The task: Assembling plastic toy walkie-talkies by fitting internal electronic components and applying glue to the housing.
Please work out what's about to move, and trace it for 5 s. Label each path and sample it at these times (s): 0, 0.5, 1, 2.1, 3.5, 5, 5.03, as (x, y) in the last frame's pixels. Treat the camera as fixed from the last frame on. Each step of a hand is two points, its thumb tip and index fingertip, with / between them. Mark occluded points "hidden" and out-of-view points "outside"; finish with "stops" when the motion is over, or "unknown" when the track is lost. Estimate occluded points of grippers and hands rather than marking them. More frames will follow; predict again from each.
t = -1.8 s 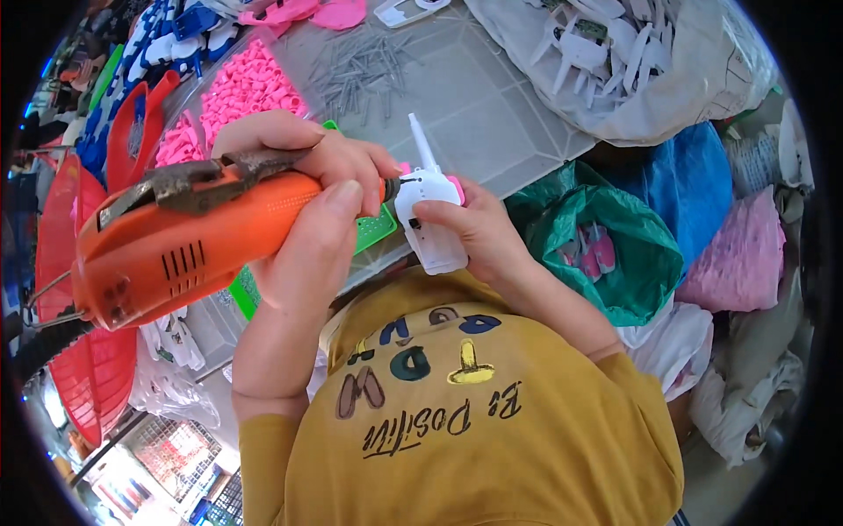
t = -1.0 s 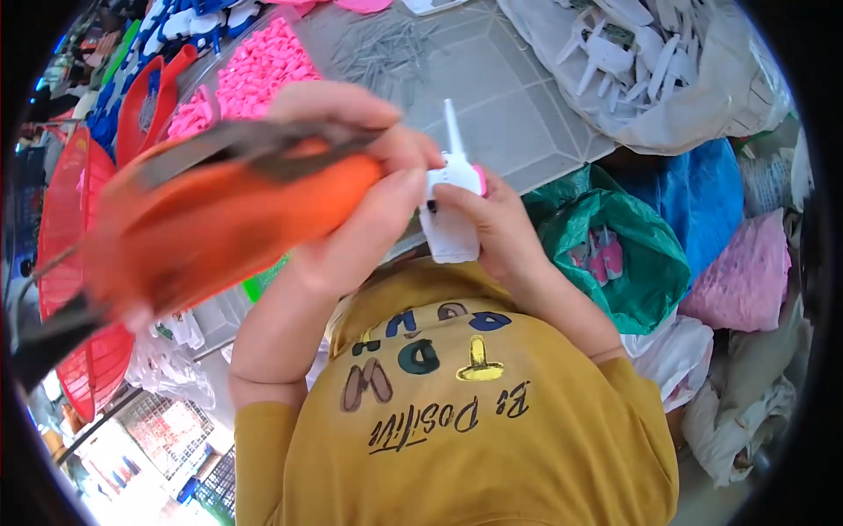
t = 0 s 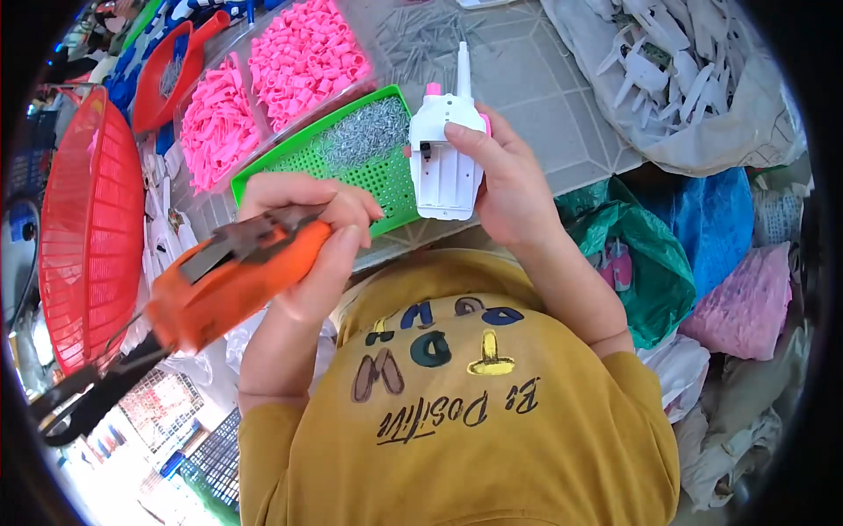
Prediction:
orange electric screwdriver: (237, 279) (244, 235) (253, 251) (227, 231) (198, 323) (248, 332) (253, 333)
white and pink toy walkie-talkie: (447, 154) (446, 155) (433, 157) (427, 154) (409, 156) (433, 142) (428, 145)
left hand: (358, 220)/(320, 186) (352, 200)/(316, 154) (351, 208)/(316, 173) (371, 194)/(341, 133) (314, 272)/(254, 193) (257, 381)/(339, 268) (251, 375)/(348, 275)
right hand: (453, 125)/(440, 105) (456, 122)/(440, 102) (439, 126)/(424, 104) (424, 134)/(422, 109) (419, 125)/(403, 105) (479, 98)/(426, 74) (486, 95)/(425, 72)

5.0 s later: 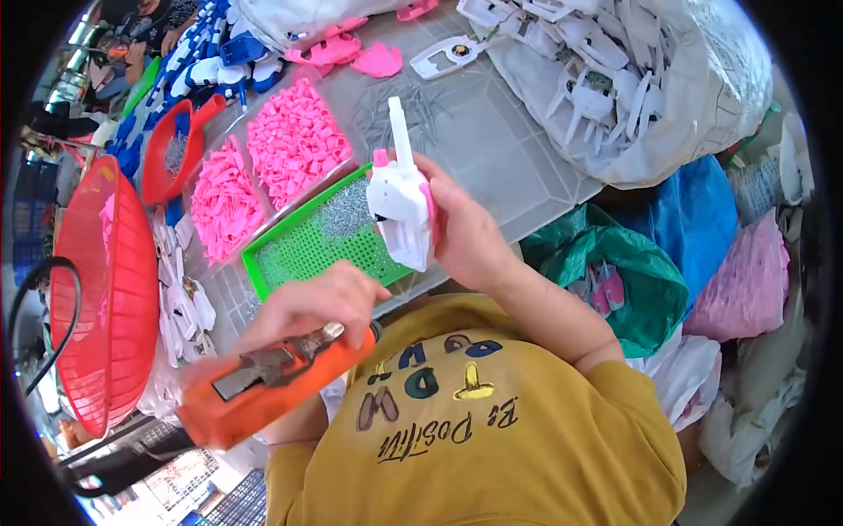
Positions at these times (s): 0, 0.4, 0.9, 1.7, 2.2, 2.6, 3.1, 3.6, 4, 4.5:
orange electric screwdriver: (270, 381) (205, 405) stops
white and pink toy walkie-talkie: (400, 210) (405, 206) (391, 263) (398, 234) (392, 244) (393, 235) (612, 274) hidden hidden hidden
small pink antenna cap: hidden hidden hidden hidden (351, 155) (354, 153) (581, 232) hidden hidden hidden
white walkie-talkie back shell with circuit board: hidden hidden hidden hidden hidden hidden hidden hidden (493, 11) outside
white walkie-talkie front cover with speaker: (447, 57) (447, 57) (447, 57) (447, 57) (447, 57) (447, 57) (447, 57) (447, 57) (447, 57) outside
left hand: (279, 388)/(343, 315) (317, 299)/(343, 227) (251, 116)/(253, 104) (291, 118)/(296, 103) (336, 164)/(344, 145) (332, 165)/(346, 140) (332, 126)/(354, 93) (369, 156)/(386, 135) (406, 177)/(421, 162) (385, 153)/(401, 137)
right hand: (440, 162)/(391, 147) (432, 183)/(391, 151) (381, 197)/(360, 206) (364, 153)/(347, 165) (359, 172)/(344, 188) (357, 166)/(343, 174) (566, 231)/(558, 233) (549, 273)/(533, 253) (491, 37)/(491, 24) outside

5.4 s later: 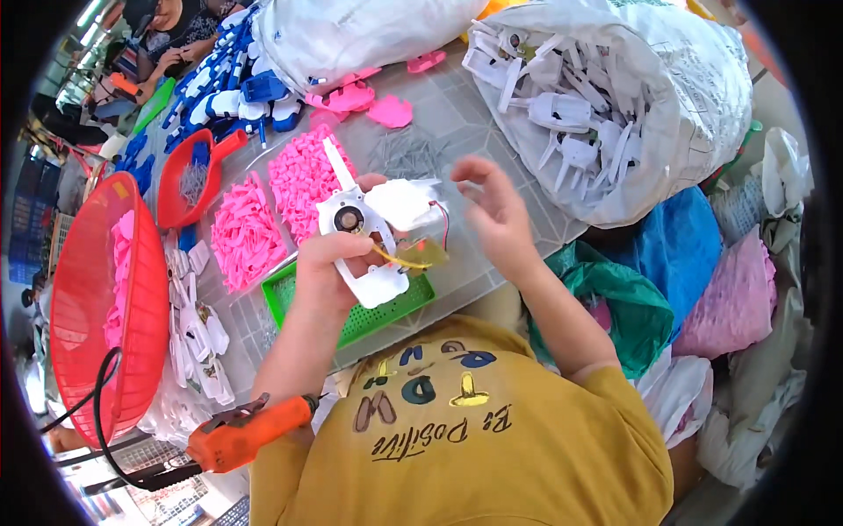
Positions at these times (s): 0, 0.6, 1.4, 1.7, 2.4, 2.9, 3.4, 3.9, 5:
white walkie-talkie back shell with circuit board: (402, 204) (380, 206) (453, 183) (453, 204) (461, 179) (455, 179) (419, 234) (417, 244) (422, 246)
white walkie-talkie front cover with speaker: (358, 247) (335, 252) (370, 267) (367, 270) (394, 275) (377, 253) (357, 228) (370, 230) (377, 226)
left hand: (370, 242)/(381, 181) (324, 242)/(355, 181) (374, 256)/(383, 223) (368, 254)/(374, 225) (394, 246)/(396, 240) (402, 234)/(398, 223) (378, 222)/(377, 214) (386, 223)/(384, 214) (392, 214)/(385, 205)
right hand: (472, 199)/(466, 159) (483, 201)/(472, 185) (463, 174)/(446, 153) (446, 194)/(441, 166) (465, 176)/(460, 137) (470, 173)/(460, 135) (413, 233)/(403, 190) (418, 233)/(400, 197) (421, 213)/(408, 201)

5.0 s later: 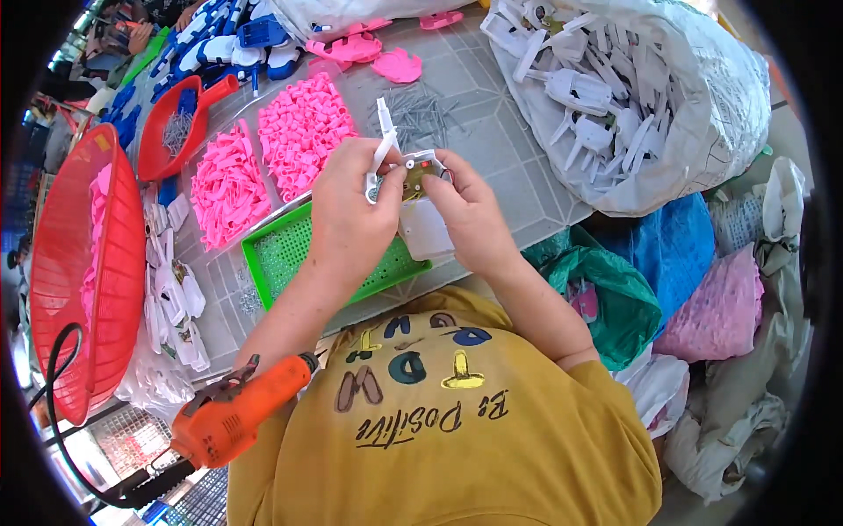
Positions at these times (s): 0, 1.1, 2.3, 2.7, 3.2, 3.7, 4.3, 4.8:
orange electric screwdriver: (237, 413) (237, 413) (188, 359) (194, 337) (205, 327) (211, 329) (201, 360) (266, 310)
white walkie-talkie back shell with circuit board: (424, 210) (431, 196) (385, 224) (375, 229) (372, 231) (373, 234) (369, 237) (375, 226)
white walkie-talkie front cover with speaker: (375, 184) (384, 202) (339, 214) (334, 218) (330, 220) (330, 222) (327, 227) (334, 215)
left hand: (394, 172)/(387, 161) (413, 183)/(402, 164) (164, 380)/(173, 311) (232, 357)/(215, 287) (266, 304)/(248, 285) (272, 306)/(254, 287) (261, 324)/(236, 307) (348, 304)/(315, 264)
right hand: (427, 174)/(412, 159) (440, 172)/(433, 152) (399, 204)/(389, 201) (395, 206)/(387, 197) (392, 207)/(384, 199) (391, 209)/(385, 200) (390, 211)/(381, 202) (384, 214)/(375, 209)

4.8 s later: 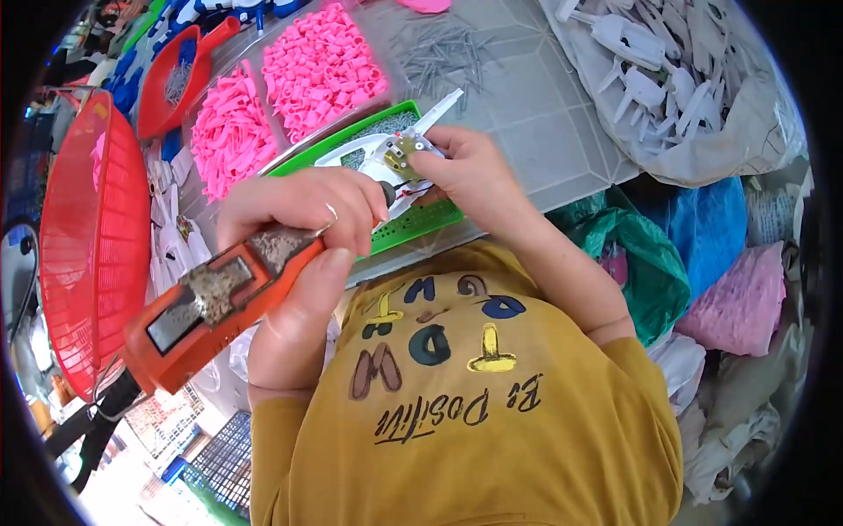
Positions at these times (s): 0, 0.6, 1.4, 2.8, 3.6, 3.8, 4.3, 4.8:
orange electric screwdriver: (224, 300) (238, 289) (246, 275) (239, 402) stops
white walkie-talkie back shell with circuit board: (398, 168) (402, 165) (406, 164) (473, 194) (479, 196) (482, 196) (486, 192) (485, 202)
white walkie-talkie front cover with speaker: (349, 155) (352, 153) (361, 146) (440, 228) (448, 226) (450, 225) (466, 218) (463, 228)
left hand: (355, 276)/(311, 219) (365, 244)/(339, 187) (395, 230)/(364, 188) (453, 151)/(440, 132) (455, 144)/(453, 137) (462, 144)/(460, 134) (457, 147)/(457, 135) (450, 151)/(447, 146)
right hand: (409, 155)/(398, 149) (407, 155)/(398, 152) (409, 159)/(398, 154) (469, 166)/(458, 136) (475, 168)/(466, 142) (478, 165)/(470, 146) (480, 174)/(482, 142) (482, 177)/(478, 147)

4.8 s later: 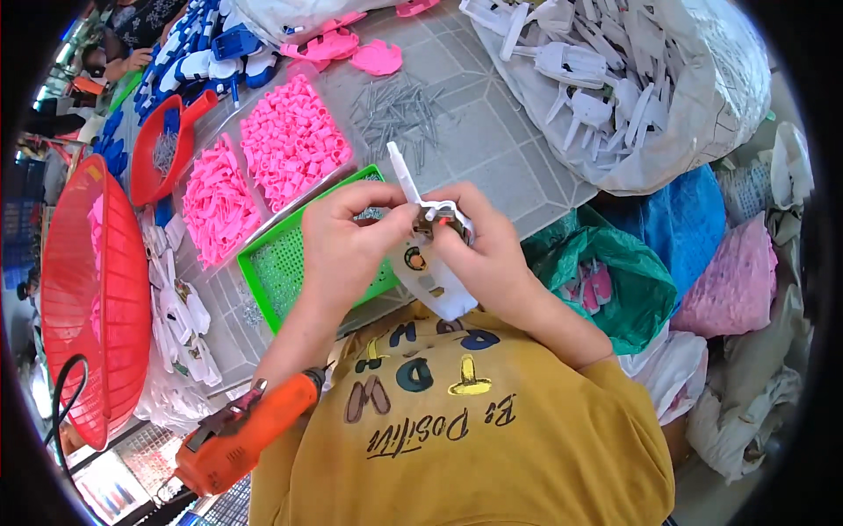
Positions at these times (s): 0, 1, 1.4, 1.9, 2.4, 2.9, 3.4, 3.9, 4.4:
orange electric screwdriver: (245, 433) (245, 433) (245, 433) (245, 433) (245, 433) (245, 433) (245, 433) (194, 401) (192, 349)
white walkie-talkie back shell with circuit board: (441, 250) (504, 249) (486, 257) (468, 254) (441, 276) (439, 278) (435, 280) (437, 279) (410, 303)
white walkie-talkie front cover with speaker: (424, 276) (467, 291) (442, 285) (427, 273) (400, 302) (397, 302) (391, 302) (393, 293) (369, 324)
clear plastic rod: hidden hidden hidden (412, 160) (402, 190) (406, 190) (405, 192) (411, 189) (367, 218)
left hand: (405, 210)/(403, 205) (393, 147)/(396, 142) (396, 146)/(395, 144) (404, 158)/(407, 151) (393, 188)/(397, 185) (399, 195)/(404, 193) (321, 240)/(328, 229) (210, 423)/(182, 379) (248, 365)/(218, 296)
right hand: (436, 229)/(429, 202) (511, 211)/(474, 193) (490, 196)/(458, 192) (465, 186)/(438, 185) (419, 202)/(396, 215) (417, 205)/(396, 216) (409, 210)/(395, 223) (413, 209)/(401, 220) (379, 233)/(370, 247)

